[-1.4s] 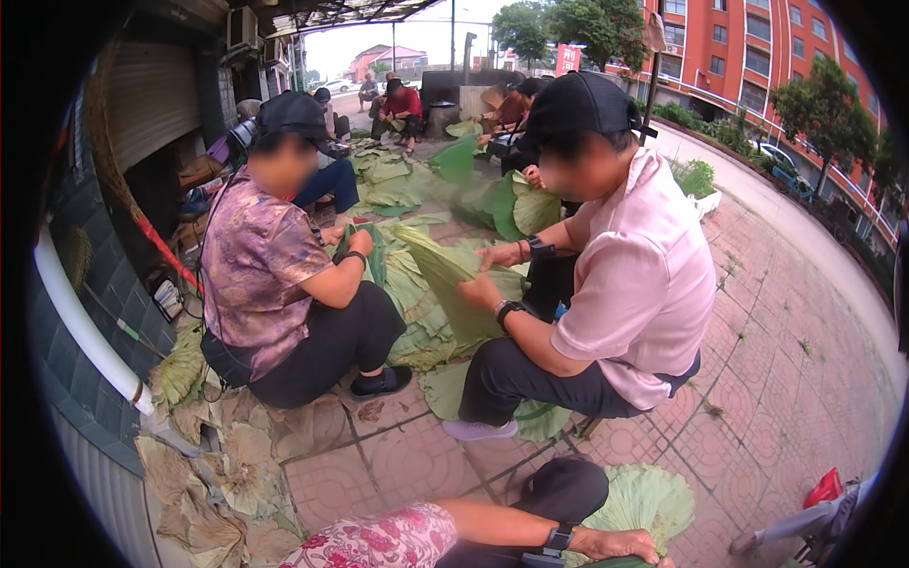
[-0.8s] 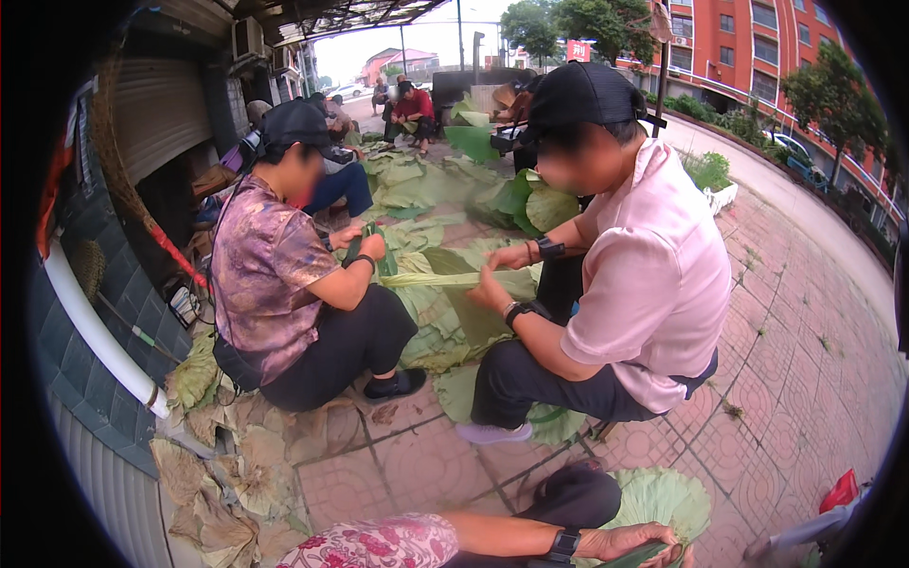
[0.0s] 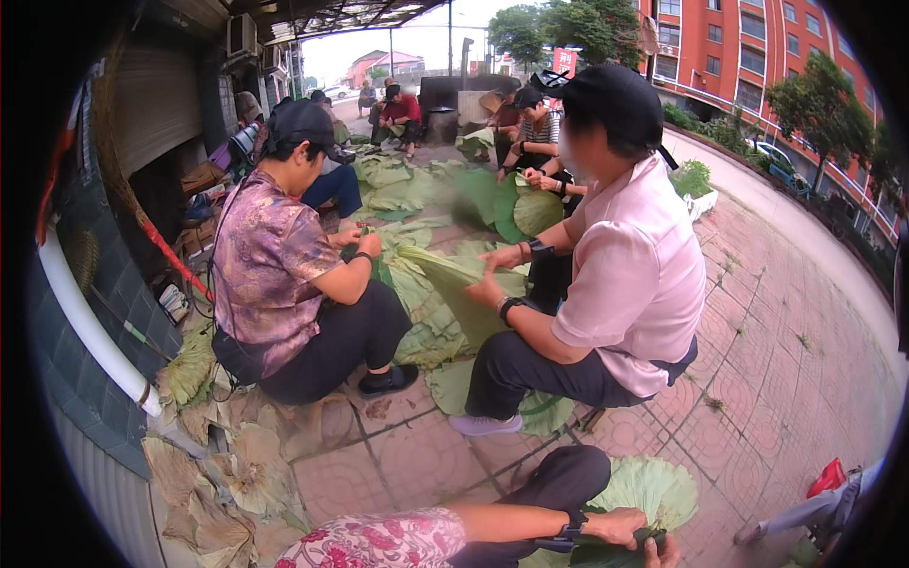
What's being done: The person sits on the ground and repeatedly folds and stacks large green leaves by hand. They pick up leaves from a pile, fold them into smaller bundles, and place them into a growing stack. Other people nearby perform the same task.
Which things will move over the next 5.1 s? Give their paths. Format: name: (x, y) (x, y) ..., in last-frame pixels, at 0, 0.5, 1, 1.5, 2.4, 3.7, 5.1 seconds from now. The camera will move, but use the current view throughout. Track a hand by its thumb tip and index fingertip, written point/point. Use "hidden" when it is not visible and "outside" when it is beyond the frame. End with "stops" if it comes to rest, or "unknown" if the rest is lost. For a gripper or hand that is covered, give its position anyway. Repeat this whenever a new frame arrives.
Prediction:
left hand: (629, 550)/(631, 533) (630, 556)/(627, 549) (626, 537)/(625, 528) (632, 523)/(626, 516) (620, 483)/(605, 481) (625, 466)/(611, 465) (629, 506)/(623, 500)
right hand: (649, 539)/(646, 531) (649, 554)/(660, 546) (636, 550)/(637, 547) (638, 558)/(642, 553) outside outside (651, 548)/(660, 541)

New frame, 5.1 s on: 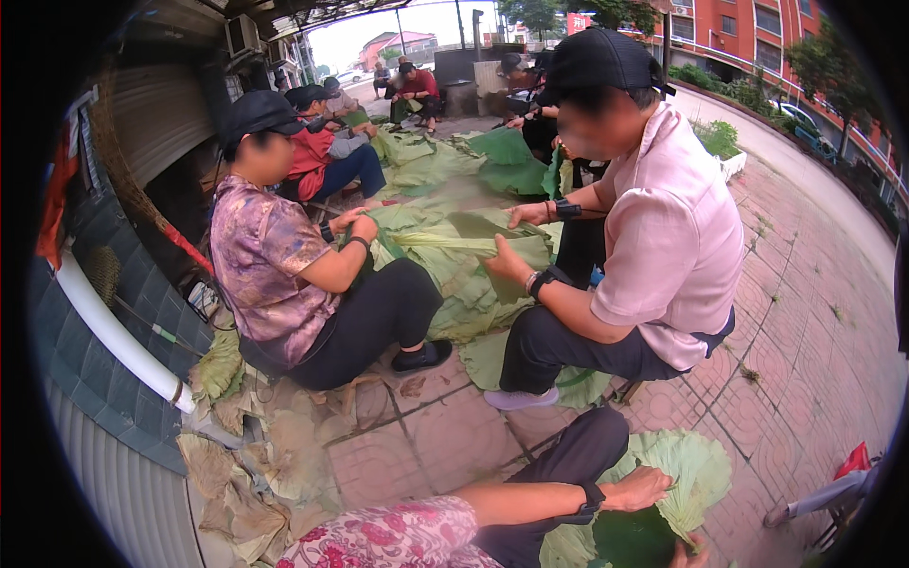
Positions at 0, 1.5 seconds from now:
left hand: (662, 494)/(657, 487) (649, 537)/(660, 532)
right hand: (680, 540)/(691, 532) (621, 548)/(628, 542)

